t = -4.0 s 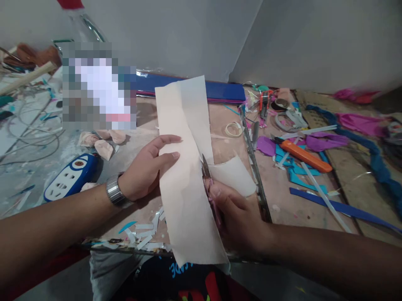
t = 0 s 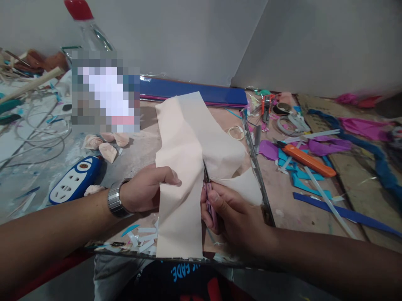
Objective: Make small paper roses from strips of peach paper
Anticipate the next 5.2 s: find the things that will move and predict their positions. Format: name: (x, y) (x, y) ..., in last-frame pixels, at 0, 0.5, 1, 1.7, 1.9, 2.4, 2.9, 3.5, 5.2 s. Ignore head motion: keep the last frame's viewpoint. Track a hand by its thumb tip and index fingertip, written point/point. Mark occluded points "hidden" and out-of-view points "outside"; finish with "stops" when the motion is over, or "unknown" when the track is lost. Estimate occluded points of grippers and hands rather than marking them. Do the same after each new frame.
pink thread snips: (209, 191) (209, 191) (209, 188) (207, 190) (208, 186) stops
right hand: (208, 187)/(202, 205) (209, 187)/(202, 204) (211, 186)/(201, 201) (205, 189)/(192, 190) (205, 192)/(191, 189) (207, 186)/(192, 190) (205, 184)/(196, 185) (205, 187)/(198, 189) (206, 186)/(201, 190)

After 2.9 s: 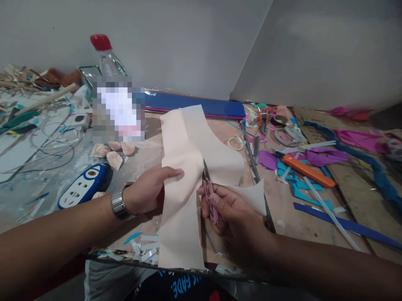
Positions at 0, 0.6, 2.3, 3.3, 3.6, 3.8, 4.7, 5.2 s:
left hand: (188, 172)/(194, 172) (186, 172)/(191, 172) (185, 165)/(192, 164) (189, 177)/(193, 166) (188, 164)/(197, 164) (187, 171)/(192, 159) (190, 176)/(195, 168) (189, 177)/(195, 169)

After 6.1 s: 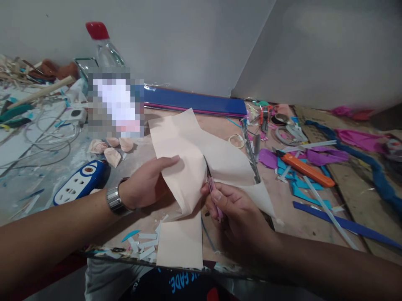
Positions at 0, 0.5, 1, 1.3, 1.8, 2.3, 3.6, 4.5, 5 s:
peach paper sheet: (193, 174) (190, 179) (189, 190) (188, 187) stops
pink thread snips: (212, 186) (218, 180) (210, 190) (202, 198) (205, 196) (206, 194) stops
left hand: (185, 159)/(195, 161) (194, 203)/(204, 195) (191, 158)/(202, 169) (181, 162)/(185, 156) unknown
right hand: (209, 188)/(201, 193) (217, 181)/(207, 183) (210, 188)/(200, 191) (199, 210)/(194, 206) (203, 199)/(198, 201) (203, 197)/(196, 197) (205, 198)/(197, 199) (204, 199)/(200, 202) (205, 197)/(199, 198)

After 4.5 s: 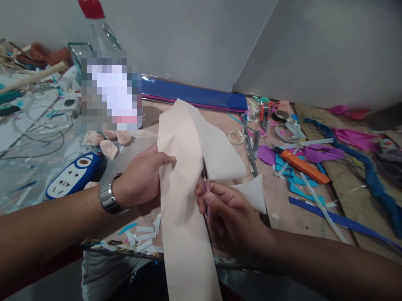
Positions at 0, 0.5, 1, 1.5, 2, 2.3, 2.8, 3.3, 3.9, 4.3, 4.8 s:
left hand: (180, 159)/(183, 143) (181, 159)/(184, 144) (184, 162)/(188, 143) (185, 156)/(189, 148) (186, 155)/(189, 148) (186, 155)/(189, 150) (185, 155)/(189, 148) (185, 159)/(189, 152) (187, 159)/(190, 154) (185, 159)/(191, 152) (179, 141)/(190, 145)
right hand: (203, 192)/(199, 196) (205, 191)/(198, 192) (205, 189)/(197, 189) (205, 186)/(197, 190) (206, 186)/(198, 191) (208, 184)/(194, 186) (204, 188)/(194, 185) (206, 186)/(196, 186) (204, 187)/(197, 187) (204, 184)/(198, 188) (202, 188)/(195, 190)

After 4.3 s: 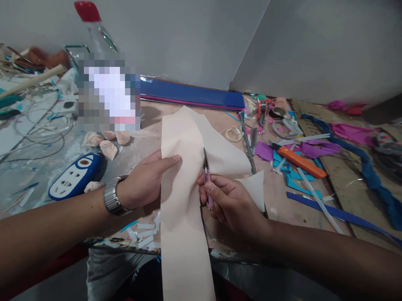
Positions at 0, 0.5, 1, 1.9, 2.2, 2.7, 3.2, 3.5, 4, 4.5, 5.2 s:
left hand: (184, 156)/(189, 150) (178, 140)/(188, 143) (175, 140)/(181, 136) (176, 142)/(183, 142) (177, 142)/(182, 142) (178, 144)/(184, 145) (179, 145)/(186, 143) (179, 144)/(187, 142) (181, 146)/(188, 146) (181, 146)/(188, 144) (185, 150)/(193, 145)

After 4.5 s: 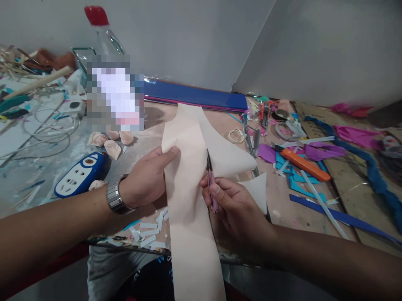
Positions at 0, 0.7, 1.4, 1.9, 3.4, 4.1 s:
pink thread snips: (211, 179) (214, 177) (215, 178) (215, 177) (208, 189) (209, 185)
left hand: (184, 147)/(191, 145) (188, 151)/(196, 146) (189, 153)/(197, 151) (188, 153)/(195, 150) (176, 134)/(182, 135) (184, 148)/(187, 134)
right hand: (207, 183)/(202, 186) (211, 179)/(202, 183) (213, 179)/(202, 183) (212, 179)/(204, 185) (209, 197)/(196, 195) (207, 187)/(197, 188)

